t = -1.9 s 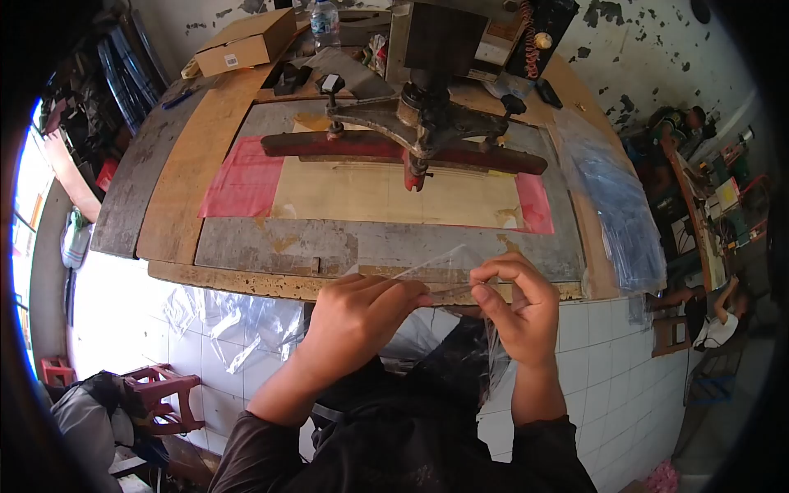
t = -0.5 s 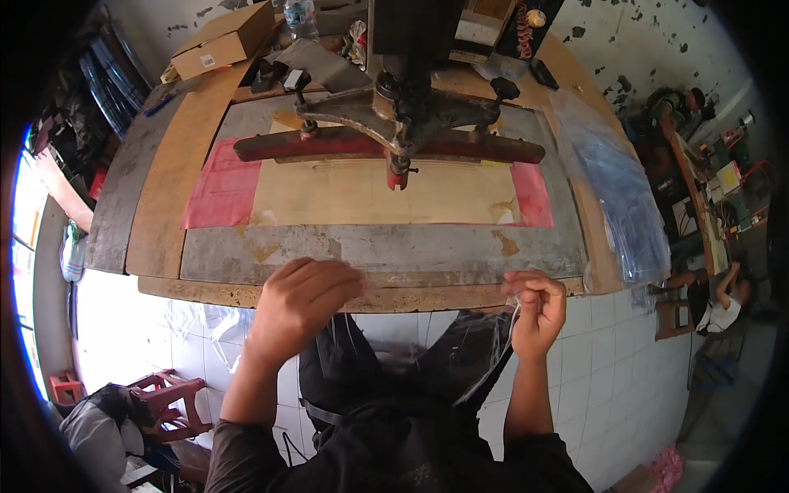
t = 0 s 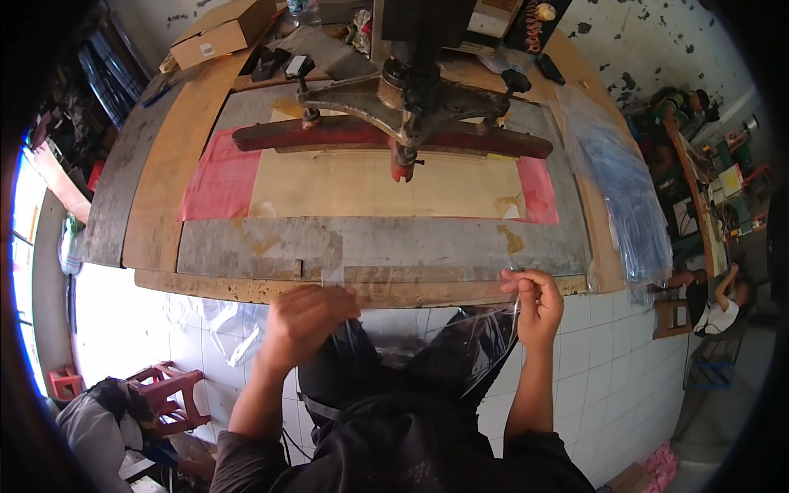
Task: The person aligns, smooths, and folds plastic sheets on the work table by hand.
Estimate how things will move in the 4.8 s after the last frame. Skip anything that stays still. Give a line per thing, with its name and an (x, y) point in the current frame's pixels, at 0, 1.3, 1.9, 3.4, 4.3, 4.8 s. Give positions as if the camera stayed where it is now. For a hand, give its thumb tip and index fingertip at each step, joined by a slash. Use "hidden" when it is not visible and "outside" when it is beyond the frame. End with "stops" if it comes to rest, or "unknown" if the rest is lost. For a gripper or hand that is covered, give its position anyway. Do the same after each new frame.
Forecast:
clear plastic sheet: (429, 327) (413, 320) (425, 312) (418, 302) (408, 302) (409, 312)
left hand: (350, 314)/(349, 311) (325, 253)/(333, 229) (326, 249)/(330, 225) (319, 297)/(319, 299) (300, 215)/(307, 215) (307, 223)/(314, 224)
right hand: (520, 281)/(517, 278) (532, 251)/(524, 251) (536, 255)/(528, 256) (508, 302)/(514, 294) (525, 217)/(516, 226) (512, 248)/(508, 258)

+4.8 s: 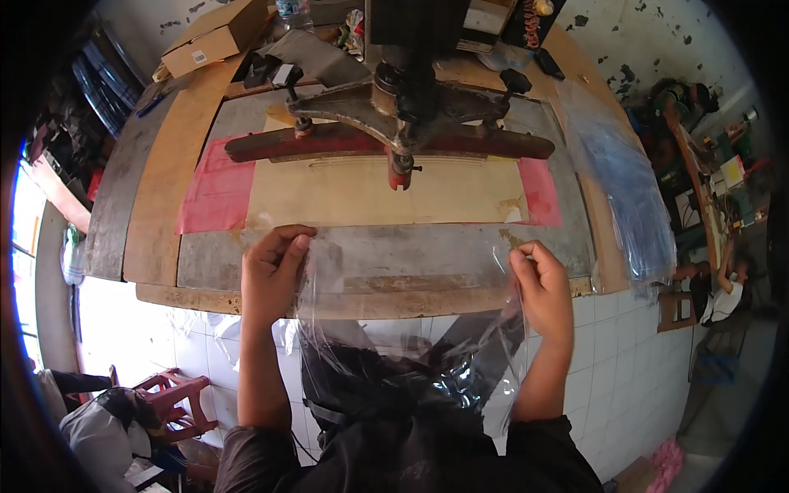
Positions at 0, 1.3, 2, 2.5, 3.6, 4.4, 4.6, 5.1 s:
clear plastic sheet: (411, 323) (431, 403) (439, 377) (437, 370) (427, 368) (431, 325) (427, 329) (417, 331)
left hand: (304, 236)/(311, 236) (447, 372)/(464, 344) (423, 329)/(428, 330) (429, 319)/(433, 307) (466, 335)/(473, 312) (343, 319)/(325, 291) (332, 292)/(321, 278) (308, 271)/(299, 239)
right hand: (514, 254)/(511, 264) (466, 430)/(472, 425) (467, 396)/(473, 343) (481, 364)/(482, 343) (459, 392)/(461, 374) (538, 283)/(542, 275) (519, 277)/(518, 268) (522, 263)/(514, 261)

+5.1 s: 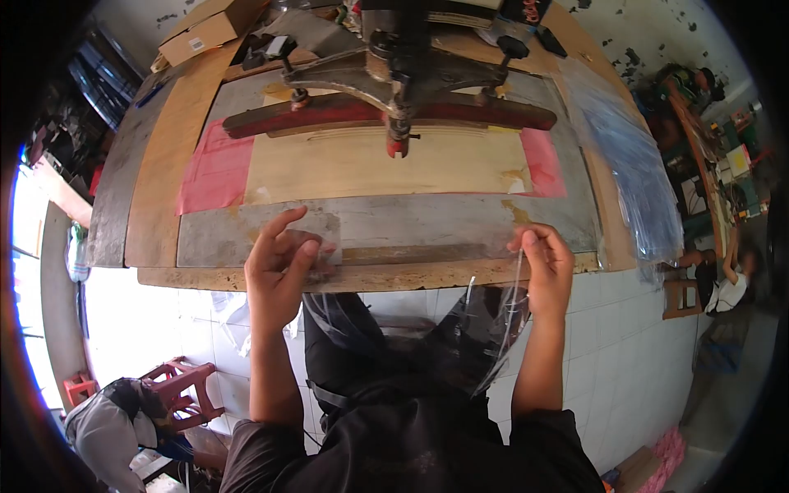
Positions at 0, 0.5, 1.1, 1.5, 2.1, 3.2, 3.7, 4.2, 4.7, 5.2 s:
clear plastic sheet: (417, 302) (412, 312) (412, 307) (419, 306) (418, 304) (415, 322) (404, 275) (399, 276) (406, 272) (414, 231)
left hand: (304, 242)/(295, 210) (307, 245)/(304, 213) (308, 242)/(303, 215) (307, 241)/(303, 215) (306, 243)/(304, 221) (284, 251)/(284, 242) (300, 196)/(305, 200) (296, 195)/(302, 200) (302, 189)/(306, 198) (314, 158)/(308, 149)
right hand: (525, 233)/(517, 231) (532, 231)/(523, 231) (534, 232)/(525, 230) (531, 232)/(524, 232) (532, 234)/(525, 236) (544, 235)/(541, 236) (518, 182)/(511, 194) (514, 183)/(508, 194) (512, 182)/(510, 191) (486, 150)/(495, 147)

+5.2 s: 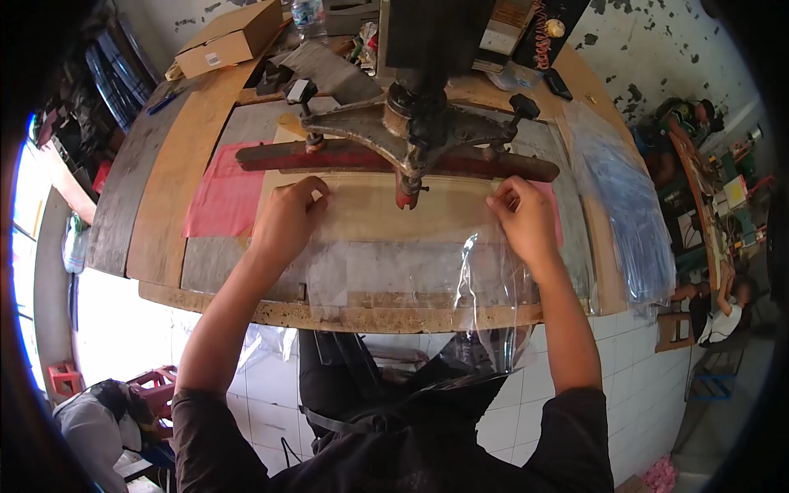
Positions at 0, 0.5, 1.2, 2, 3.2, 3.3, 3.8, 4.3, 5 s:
clear plastic sheet: (417, 277) (413, 273) (416, 266) (413, 267) stops

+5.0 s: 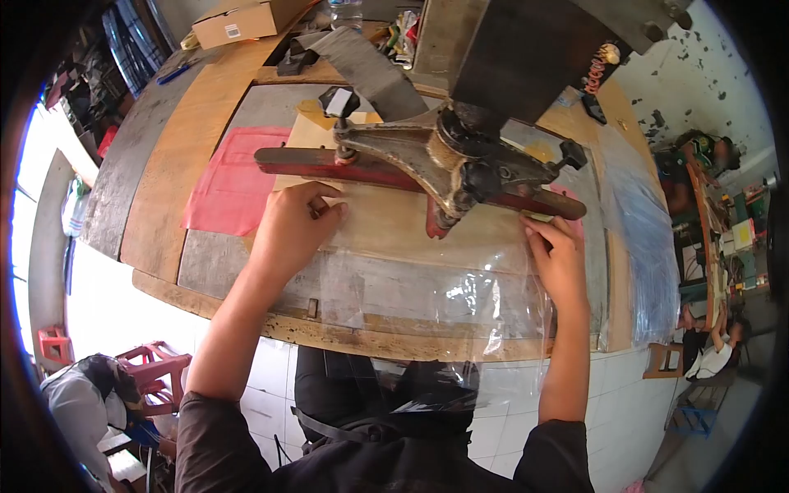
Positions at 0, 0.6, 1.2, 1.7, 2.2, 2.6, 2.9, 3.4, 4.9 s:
left hand: (343, 209)/(335, 197) (316, 264)/(318, 241) (294, 277)/(293, 269) stops
right hand: (532, 233)/(527, 218) (558, 283)/(557, 269) (569, 295)/(564, 283) (574, 297)/(566, 285) (581, 301)/(570, 294) (581, 301)/(570, 297) (580, 301)/(570, 295) (582, 303)/(573, 297) (575, 298)/(567, 298)

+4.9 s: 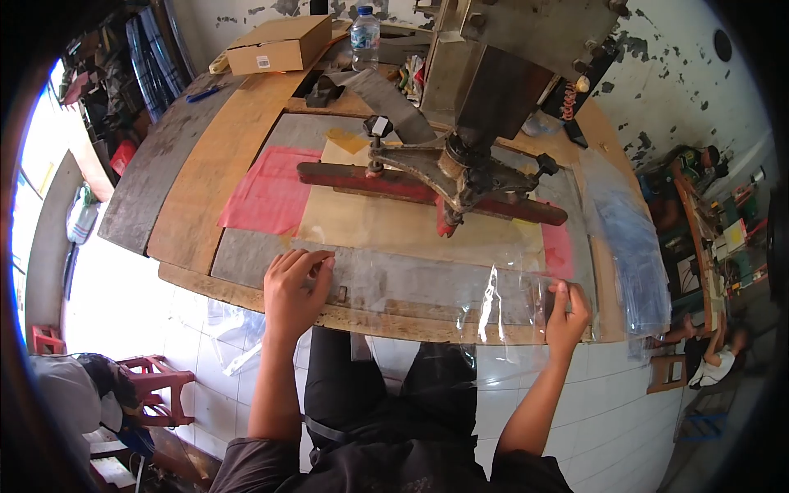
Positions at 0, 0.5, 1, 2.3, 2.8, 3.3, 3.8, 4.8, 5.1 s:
clear plastic sheet: (446, 286) (447, 287) (440, 295) (429, 323) (429, 323) (430, 332) stops
left hand: (328, 261)/(328, 257) (327, 268)/(326, 262) (328, 268)/(325, 265) (342, 272)/(344, 253) (341, 273)/(343, 252) (355, 278)/(356, 282) (354, 284)/(353, 279) (354, 272)/(350, 249) (351, 274)/(350, 251)
right hand: (563, 283)/(556, 285) (538, 248)/(534, 244) (533, 245)/(531, 246) (534, 288)/(532, 278) (535, 288)/(533, 278) (532, 293)/(528, 281) (532, 296)/(530, 282) (508, 289)/(506, 287) (506, 291)/(505, 288)

